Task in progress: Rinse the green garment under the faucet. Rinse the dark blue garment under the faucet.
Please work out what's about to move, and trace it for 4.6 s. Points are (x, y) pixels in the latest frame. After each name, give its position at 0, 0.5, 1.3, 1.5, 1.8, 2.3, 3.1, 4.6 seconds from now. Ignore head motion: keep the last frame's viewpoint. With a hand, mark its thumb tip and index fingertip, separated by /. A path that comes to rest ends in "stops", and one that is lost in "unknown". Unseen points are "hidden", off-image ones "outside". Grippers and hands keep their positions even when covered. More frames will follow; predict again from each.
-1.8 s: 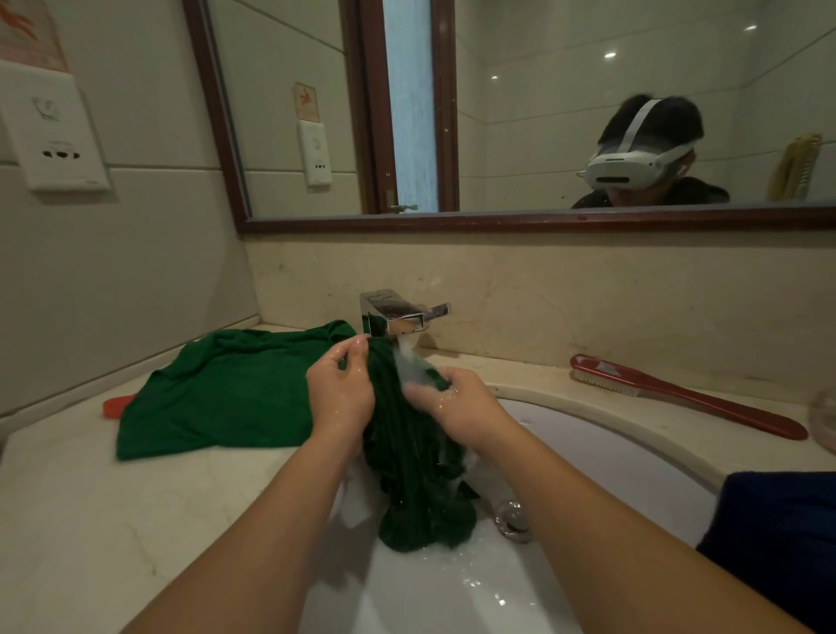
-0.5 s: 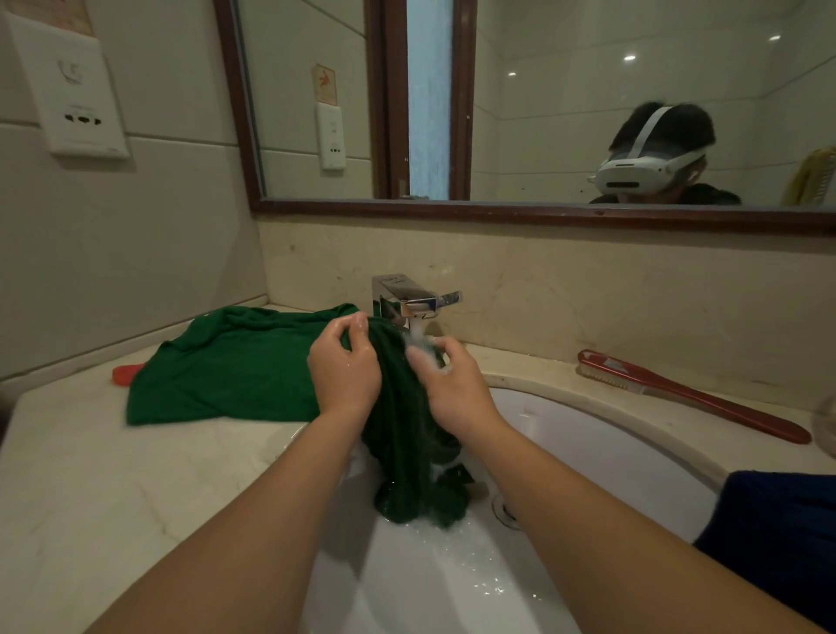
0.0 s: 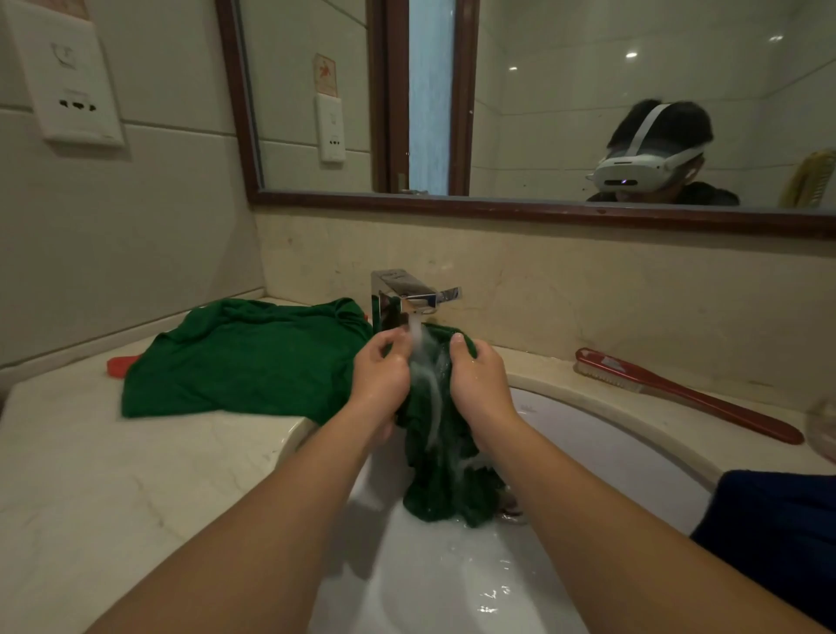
green garment: (441, 434) (432, 450) (349, 295) (282, 287) (276, 361) (254, 355) stops
dark blue garment: (784, 536) (784, 536) (784, 536) (784, 536) (784, 536) (784, 536) outside (411, 491)
left hand: (406, 333)/(415, 333) (402, 344)/(401, 343) (289, 82)/(289, 125) (232, 111)/(236, 131) (232, 251)/(235, 244) (392, 225)/(396, 238) outside (400, 375)/(407, 394)
right hand: (459, 331)/(442, 344) (433, 358)/(425, 365) (376, 155)/(377, 157) (309, 129)/(320, 138) (300, 243)/(318, 236) (440, 233)/(444, 241) outside (428, 379)/(430, 399)

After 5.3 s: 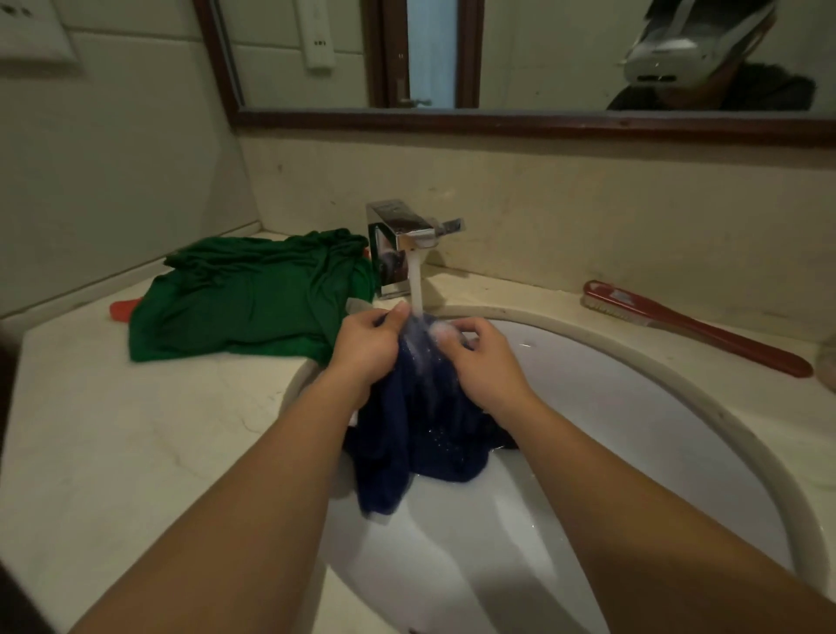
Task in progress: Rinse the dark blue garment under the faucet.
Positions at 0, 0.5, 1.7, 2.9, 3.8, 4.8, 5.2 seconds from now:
dark blue garment: (418, 421) (413, 400) (428, 381) (436, 401) (431, 395) (437, 399) (439, 400)
left hand: (402, 302)/(413, 324) (378, 262)/(386, 285) (379, 260)/(400, 283) (416, 275)/(430, 287) (421, 277)/(428, 289) (420, 279)/(427, 291) (417, 284)/(421, 292)
right hand: (438, 324)/(441, 328) (426, 294)/(424, 311) (432, 287)/(428, 306) (439, 270)/(414, 281) (439, 276)/(434, 282) (443, 279)/(430, 291) (438, 282)/(431, 282)

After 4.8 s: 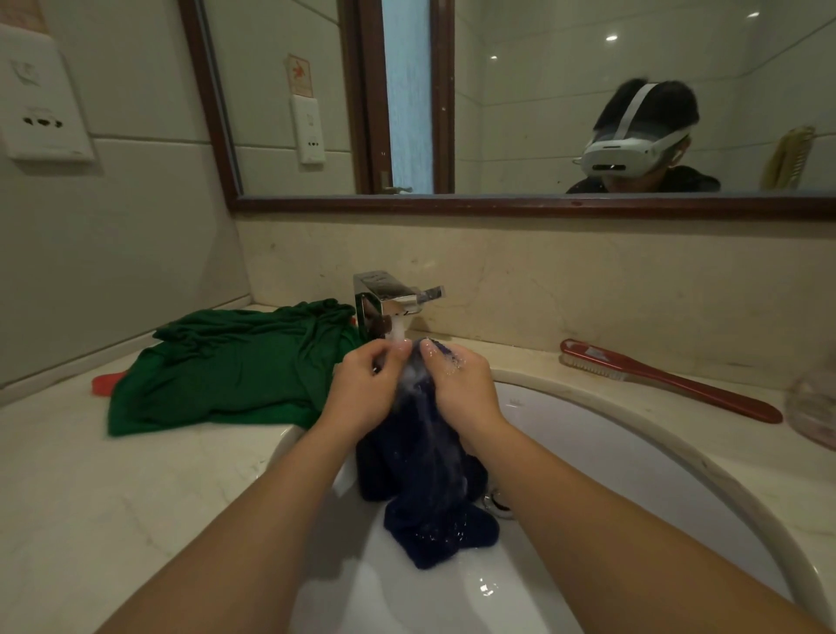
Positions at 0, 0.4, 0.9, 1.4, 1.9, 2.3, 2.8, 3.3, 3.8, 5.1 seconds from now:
dark blue garment: (426, 463) (428, 464) (413, 464) (421, 466) (422, 467) (423, 468) (423, 467) (415, 466) (423, 466) (415, 445)
left hand: (405, 342)/(412, 353) (402, 347)/(406, 354) (387, 337)/(392, 341) (395, 344)/(406, 366) (394, 336)/(404, 368) (399, 333)/(407, 359) (400, 342)/(402, 349) (395, 332)/(398, 339) (400, 338)/(409, 347) (390, 335)/(394, 338)
right hand: (427, 341)/(415, 353) (422, 344)/(415, 345) (400, 358)/(401, 363) (412, 353)/(414, 376) (413, 352)/(414, 373) (414, 351)/(415, 368) (415, 351)/(414, 355) (411, 347)/(405, 358) (408, 350)/(405, 360) (413, 346)/(415, 352)

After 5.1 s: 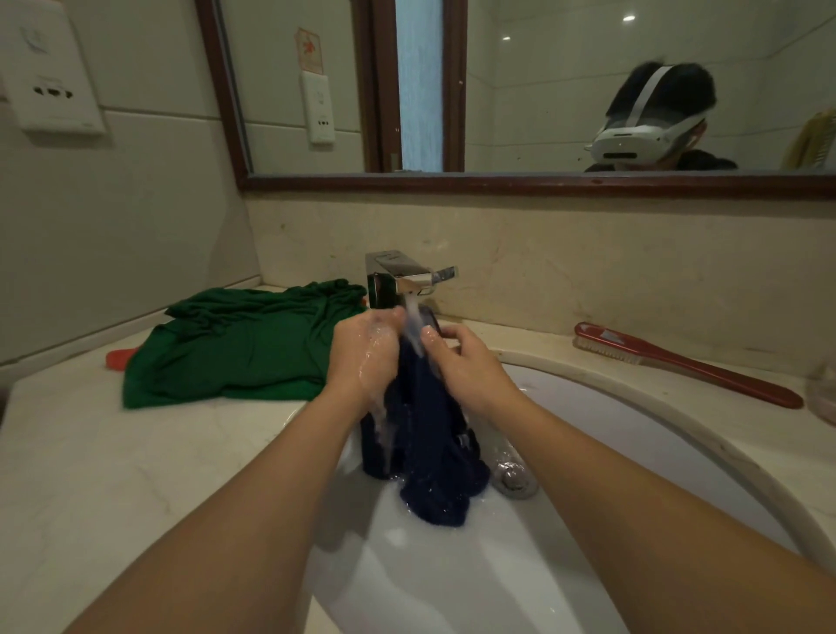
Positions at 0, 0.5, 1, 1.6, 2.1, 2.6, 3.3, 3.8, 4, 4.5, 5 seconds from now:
dark blue garment: (427, 425) (420, 410) (442, 416) (441, 403) (448, 385) (444, 400) (433, 398) (433, 393) (423, 399) (415, 393) (406, 392)
left hand: (403, 314)/(407, 318) (390, 304)/(394, 313) (412, 315)/(422, 322) (396, 325)/(399, 313) (402, 327)/(392, 324) (386, 312)/(401, 335) (413, 313)/(391, 295) (396, 319)/(391, 295) (371, 313)/(366, 291) (405, 307)/(371, 294) (377, 300)/(359, 281)
right hand: (426, 326)/(428, 332) (443, 315)/(444, 325) (453, 306)/(457, 320) (451, 308)/(444, 321) (472, 283)/(463, 293) (460, 300)/(455, 312) (423, 328)/(439, 320) (441, 315)/(446, 315) (429, 331)/(427, 344) (434, 324)/(416, 327) (417, 338)/(419, 340)

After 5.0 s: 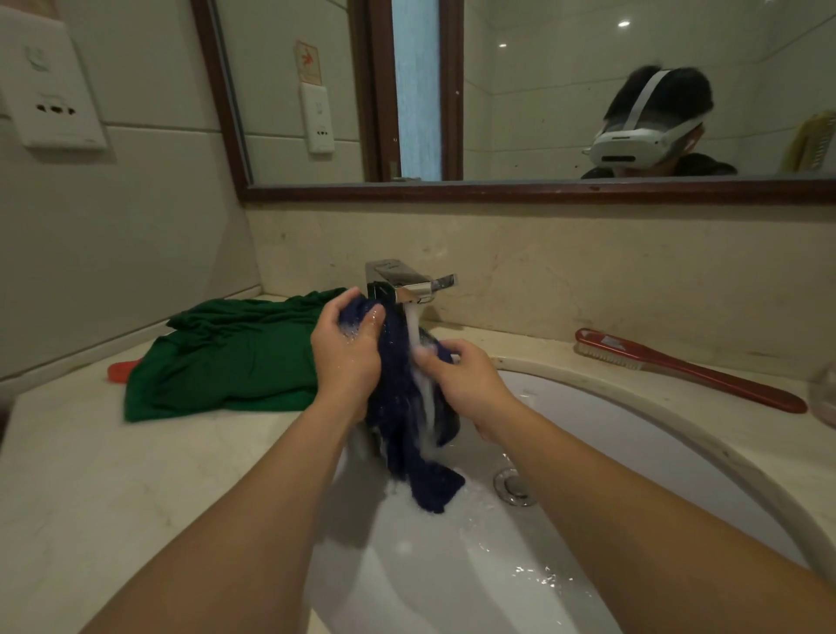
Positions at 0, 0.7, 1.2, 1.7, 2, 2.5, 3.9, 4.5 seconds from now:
dark blue garment: (408, 401) (437, 395) (418, 409) (434, 447) (439, 436) (427, 451) (447, 441) (443, 445)
left hand: (377, 310)/(359, 291) (402, 322)/(392, 304) (384, 313)/(362, 300) (414, 335)/(429, 340) (400, 324)/(419, 337) (398, 326)/(414, 331) (415, 332)/(427, 347) (390, 321)/(409, 343)
right hand: (417, 347)/(420, 349) (468, 303)/(463, 309) (426, 332)/(416, 346) (422, 340)/(414, 337) (435, 334)/(412, 348) (429, 344)/(419, 359) (447, 316)/(435, 334) (431, 333)/(427, 340)

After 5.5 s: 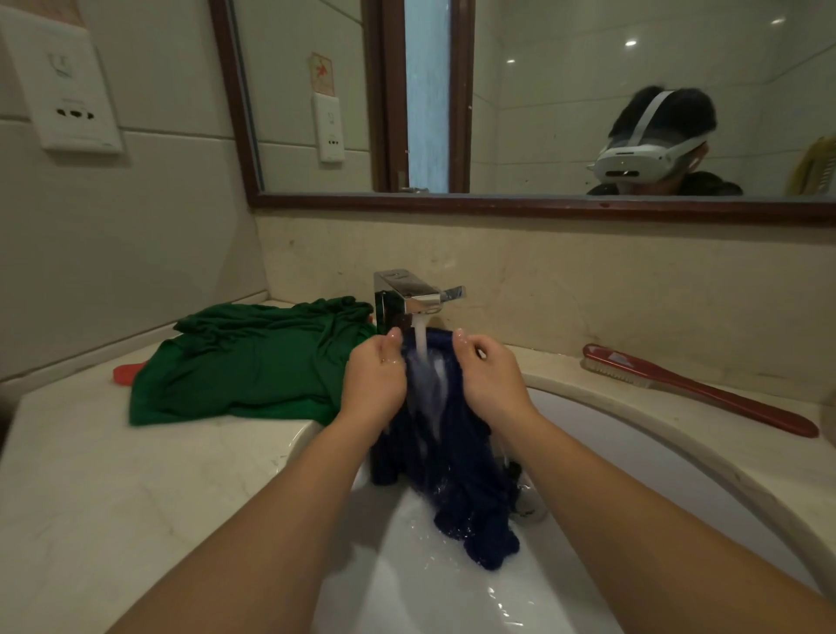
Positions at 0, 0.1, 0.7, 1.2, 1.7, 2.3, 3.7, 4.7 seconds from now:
dark blue garment: (449, 448) (440, 448) (443, 453) (458, 449) (420, 441) (466, 443) (466, 446) (450, 457)
left hand: (392, 326)/(400, 363) (381, 319)/(388, 358) (407, 337)/(426, 363) (395, 330)/(417, 348) (355, 315)/(373, 345) (411, 342)/(434, 362) (397, 335)/(426, 351) (413, 345)/(423, 363)
right hand: (456, 328)/(445, 346) (439, 336)/(435, 345) (476, 334)/(457, 356) (441, 339)/(439, 349) (410, 363)/(412, 380) (494, 328)/(476, 356) (463, 328)/(453, 343) (452, 373)/(438, 376)

